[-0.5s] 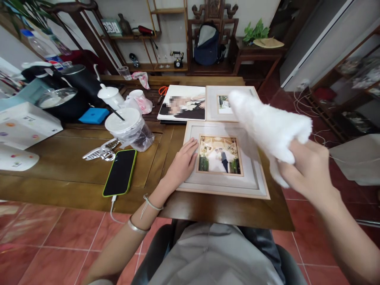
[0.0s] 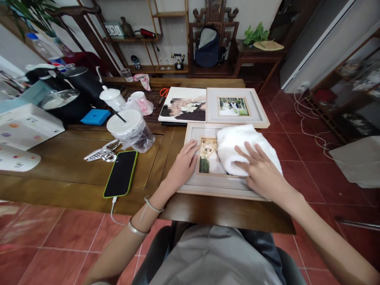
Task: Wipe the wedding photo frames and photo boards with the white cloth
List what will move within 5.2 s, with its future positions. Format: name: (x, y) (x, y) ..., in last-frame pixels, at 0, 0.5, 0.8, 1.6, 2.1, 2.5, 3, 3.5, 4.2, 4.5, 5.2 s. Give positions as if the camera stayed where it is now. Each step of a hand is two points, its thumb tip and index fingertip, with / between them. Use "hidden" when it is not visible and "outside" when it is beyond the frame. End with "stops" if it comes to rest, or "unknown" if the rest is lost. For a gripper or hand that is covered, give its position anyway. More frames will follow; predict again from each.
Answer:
white fluffy cloth: (245, 148) (257, 190) (254, 108) (238, 193) (218, 164) (248, 170) (249, 129) (219, 155) (225, 163) (224, 173) (276, 137)
left hand: (198, 155)/(203, 147) (197, 155)/(202, 147) (198, 155)/(203, 147) (198, 155)/(202, 147) (186, 148)/(195, 141) (195, 153)/(197, 143) (196, 152)/(198, 141) (191, 152)/(194, 134) (186, 148)/(194, 136) (197, 151)/(199, 140) (199, 156)/(204, 146)
right hand: (250, 173)/(233, 163) (268, 190)/(252, 180) (261, 141)/(247, 134) (263, 221)/(226, 205) (213, 183)/(197, 173) (240, 197)/(222, 188) (260, 151)/(243, 142) (206, 182)/(195, 172) (213, 183)/(201, 174) (207, 195)/(201, 191) (291, 155)/(282, 161)

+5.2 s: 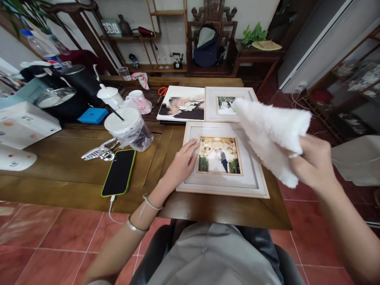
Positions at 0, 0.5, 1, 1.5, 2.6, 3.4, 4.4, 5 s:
white fluffy cloth: (273, 135) (230, 126) (236, 168) (269, 170) (234, 158) (227, 181) (235, 171) (236, 173)
left hand: (197, 154)/(203, 144) (197, 153)/(202, 144) (197, 153)/(201, 145) (193, 153)/(198, 143) (214, 174)/(199, 147) (218, 166)/(218, 150) (218, 162)/(217, 150) (229, 162)/(229, 158)
right hand: (288, 152)/(278, 158) (245, 144)/(228, 136) (258, 195)/(230, 181) (286, 176)/(269, 169) (261, 171)/(255, 175) (249, 184)/(257, 189) (257, 179)/(247, 158) (263, 159)/(251, 154)

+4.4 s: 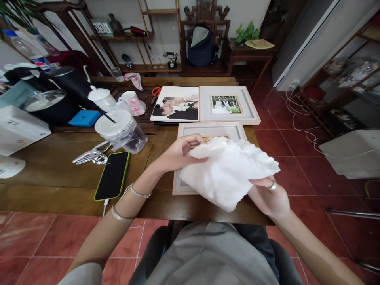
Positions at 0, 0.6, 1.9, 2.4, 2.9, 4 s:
white fluffy cloth: (227, 170) (228, 171) (260, 162) (256, 160) (317, 146) (249, 191)
framed photo of couple under golden arch: (213, 155) (213, 155) (213, 155) (213, 155) (214, 155) (215, 80)
left hand: (210, 162)/(209, 149) (221, 161)/(221, 157) (215, 97)/(227, 103) (235, 149)/(231, 122) (186, 161)/(179, 151) (175, 88)/(169, 90)
right hand: (249, 177)/(239, 157) (254, 158)/(243, 153) (289, 142)/(286, 115) (258, 174)/(260, 149) (300, 172)/(311, 182) (291, 188)/(278, 185)

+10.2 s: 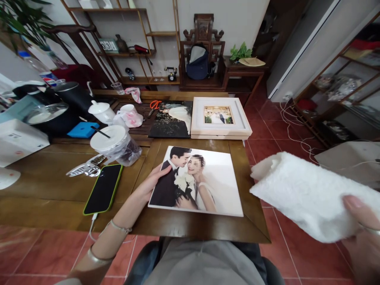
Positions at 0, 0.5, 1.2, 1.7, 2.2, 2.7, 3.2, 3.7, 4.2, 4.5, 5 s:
white fluffy cloth: hidden (259, 178) (234, 173) (232, 170) (237, 158) (225, 156) (226, 163) (224, 171) (222, 154) (225, 195) (227, 158)
white close-up wedding portrait board: (197, 180) (198, 168) stops
left hand: (175, 167)/(177, 162) (179, 168)/(178, 168) (177, 174)/(168, 167) (180, 177)/(181, 160) (174, 173)/(179, 159) (175, 166)/(179, 153) unknown

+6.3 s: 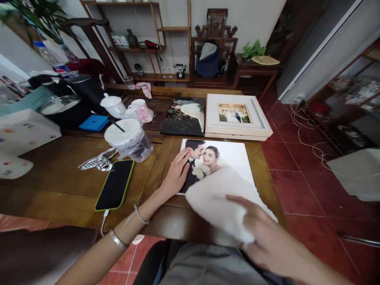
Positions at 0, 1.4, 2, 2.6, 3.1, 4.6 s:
white fluffy cloth: (229, 202) (248, 160) (242, 180) (236, 182) (265, 153) (228, 195)
right hand: (245, 228)/(240, 235) (246, 186)/(244, 192) (242, 204)/(245, 211) (238, 203)/(227, 203) (267, 176)/(248, 163) (225, 224)/(217, 225)

